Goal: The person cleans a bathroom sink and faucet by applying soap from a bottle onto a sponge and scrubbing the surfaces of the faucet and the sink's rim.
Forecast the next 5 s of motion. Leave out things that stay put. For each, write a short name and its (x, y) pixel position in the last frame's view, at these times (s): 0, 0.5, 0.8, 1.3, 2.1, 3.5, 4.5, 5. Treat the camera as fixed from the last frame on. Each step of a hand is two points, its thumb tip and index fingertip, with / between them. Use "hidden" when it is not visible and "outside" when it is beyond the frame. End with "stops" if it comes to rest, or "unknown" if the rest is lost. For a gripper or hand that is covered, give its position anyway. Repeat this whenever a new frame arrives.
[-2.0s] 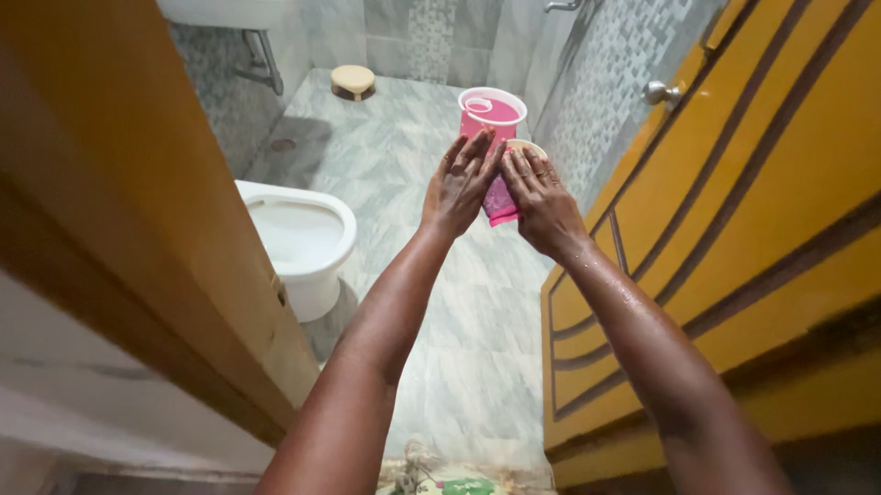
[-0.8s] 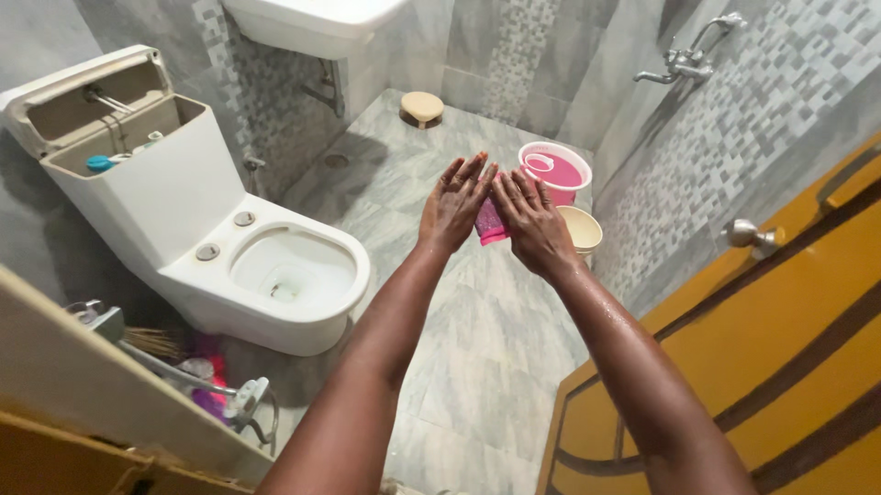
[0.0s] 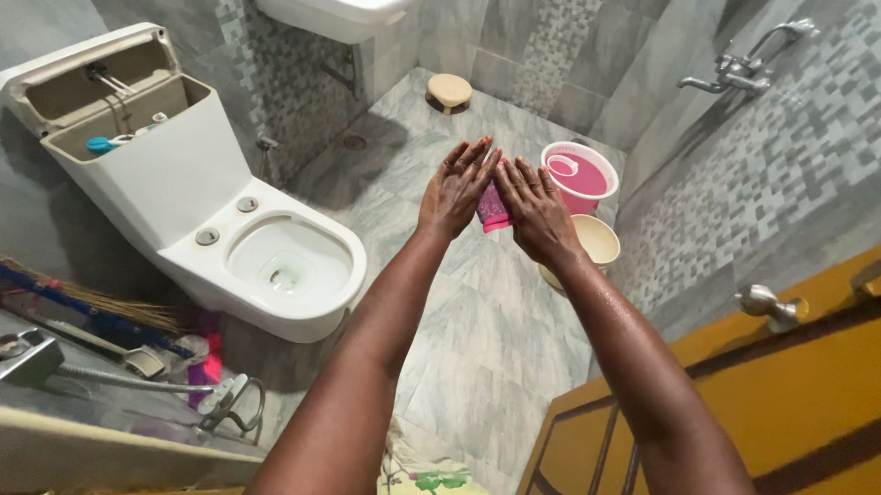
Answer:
pink and purple scrub sponge: (493, 208) (479, 155) (475, 145) (475, 103) (461, 31) outside outside outside
left hand: (475, 183)/(497, 148) (465, 138)/(482, 105) (462, 126)/(477, 96) (462, 86)/(476, 55) (451, 18)/outside outside outside outside
right hand: (518, 207)/(500, 164) (504, 153)/(484, 114) (499, 142)/(480, 105) (500, 102)/(481, 68) (484, 28)/outside outside outside outside

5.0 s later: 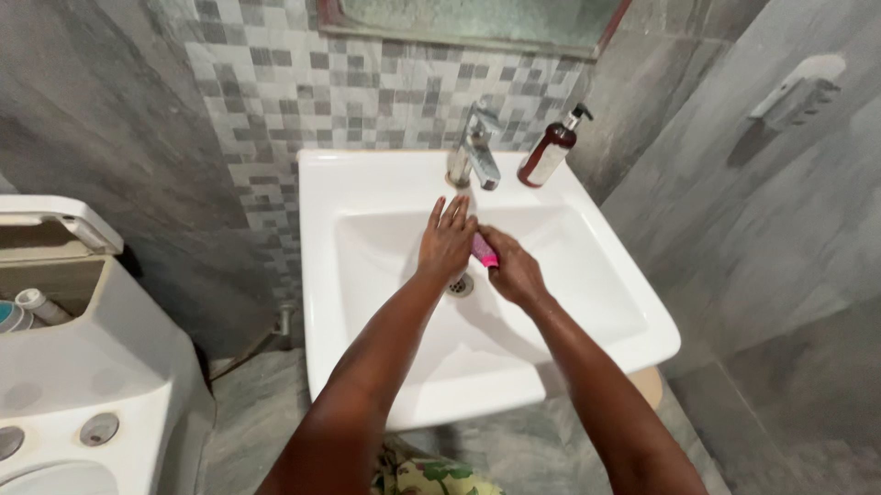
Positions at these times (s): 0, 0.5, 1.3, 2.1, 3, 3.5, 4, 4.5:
pink and purple scrub sponge: (483, 250) (494, 231) (471, 232) (465, 240) (482, 252) (472, 278) (476, 285) (534, 218)
left hand: (465, 238)/(472, 215) (458, 206)/(483, 165) (518, 177)/(523, 131) (510, 151)/(512, 143) (469, 235)/(470, 232) (459, 286)/(453, 280) (480, 272)/(475, 261) (527, 233)/(522, 233)
right hand: (499, 264)/(482, 225) (503, 216)/(491, 218) (491, 211)/(474, 213) (477, 219)/(467, 226) (474, 235)/(480, 240) (474, 260)/(477, 262) (480, 271)/(485, 266) (546, 212)/(534, 215)

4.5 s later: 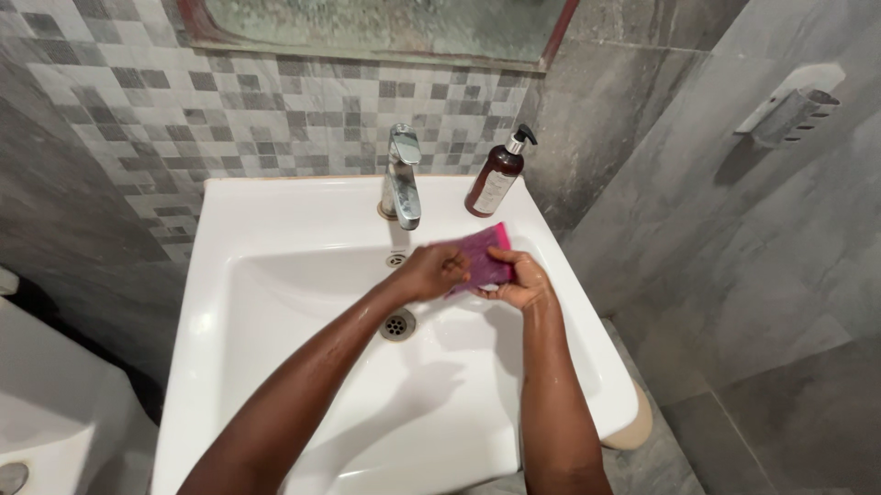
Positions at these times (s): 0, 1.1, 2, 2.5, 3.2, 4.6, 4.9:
pink and purple scrub sponge: (478, 258) (517, 188) (528, 177) (527, 174) (521, 193) (435, 315) (413, 310)
left hand: (465, 278)/(462, 277) (502, 150)/(526, 123) (506, 154)/(517, 144) (506, 157)/(517, 147) (513, 155)/(526, 139) (436, 300)/(423, 287) (407, 291)/(405, 287)
right hand: (491, 251)/(481, 251) (536, 177)/(524, 172) (540, 168)/(534, 165) (538, 164)/(529, 162) (540, 181)/(527, 176) (443, 294)/(443, 288) (426, 274)/(423, 275)

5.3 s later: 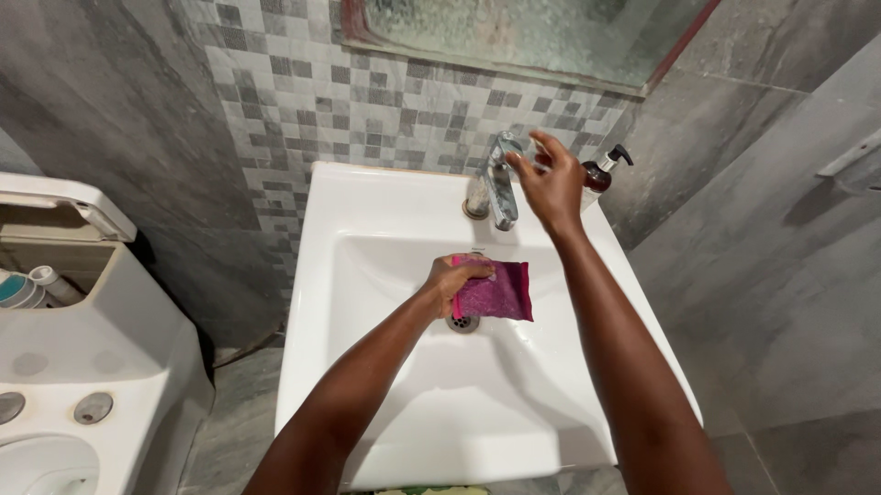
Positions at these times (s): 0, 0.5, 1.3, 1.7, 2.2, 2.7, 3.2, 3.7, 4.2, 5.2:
pink and purple scrub sponge: (493, 289) (466, 295) (459, 304) (478, 292) (494, 278) (486, 288) (510, 303) (538, 275) (513, 164) (513, 140)
left hand: (491, 272)/(487, 266) (467, 279)/(468, 268) (467, 279)/(465, 275) (480, 271)/(474, 266) (489, 264)/(491, 258) (496, 266)/(491, 262) (514, 293)/(518, 262) (527, 258)/(525, 222) (536, 205)/(494, 144) (525, 201)/(489, 139)
right hand: (511, 156)/(532, 137) (499, 156)/(509, 140) (501, 234)/(495, 236) (455, 249)/(460, 251) (508, 151)/(525, 183) (537, 229)/(524, 216) (544, 264)/(516, 264) (557, 249)/(531, 243) (519, 149)/(524, 134) (500, 130)/(503, 113)

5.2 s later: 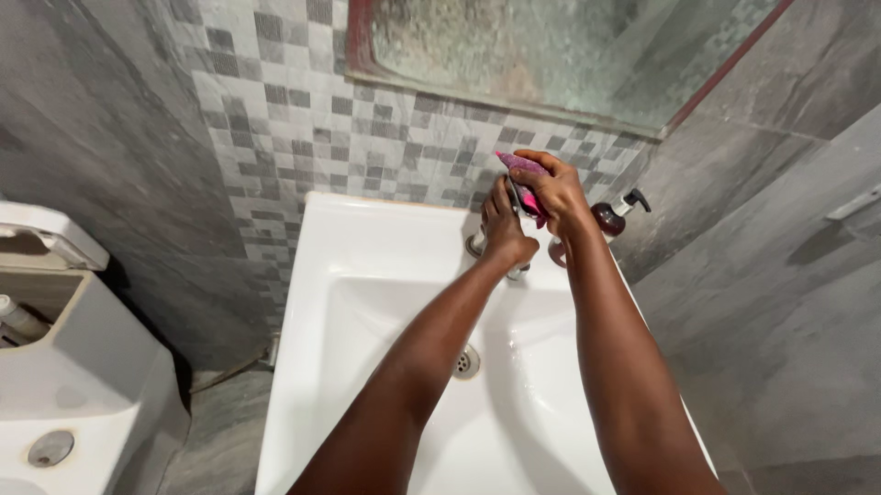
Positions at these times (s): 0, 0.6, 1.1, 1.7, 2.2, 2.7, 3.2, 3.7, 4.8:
pink and purple scrub sponge: (526, 183) (528, 187) (526, 185) (520, 190) (531, 194) (534, 205) (531, 203) (528, 198) (540, 200)
right hand: (514, 173)/(516, 155) (515, 174)/(518, 160) (515, 171)/(513, 160) (504, 171)/(504, 163) (519, 186)/(519, 169) (522, 202)/(522, 174) (535, 187)/(529, 173) (523, 189)/(520, 175) (533, 181)/(531, 176)

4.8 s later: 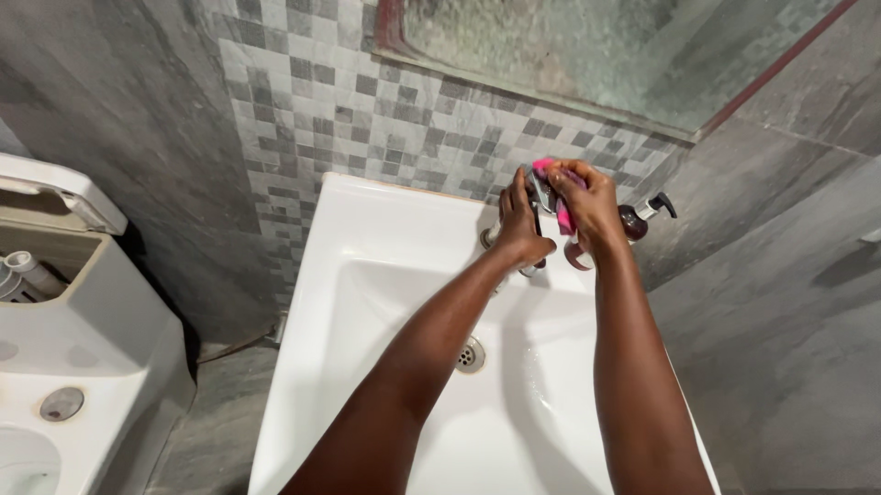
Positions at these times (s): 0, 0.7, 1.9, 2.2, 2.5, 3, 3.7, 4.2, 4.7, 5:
pink and purple scrub sponge: (557, 193) (563, 228) (552, 201) (554, 200) (554, 191) (550, 200) (550, 193) (547, 206) (548, 219) (546, 194)
right hand: (552, 173)/(550, 167) (557, 198)/(552, 194) (540, 180)/(543, 178) (545, 177)/(548, 165) (541, 172)/(545, 159) (535, 177)/(536, 169) (539, 165)/(536, 160) (538, 184)/(543, 176) (546, 191)/(549, 184) (535, 162)/(537, 159)

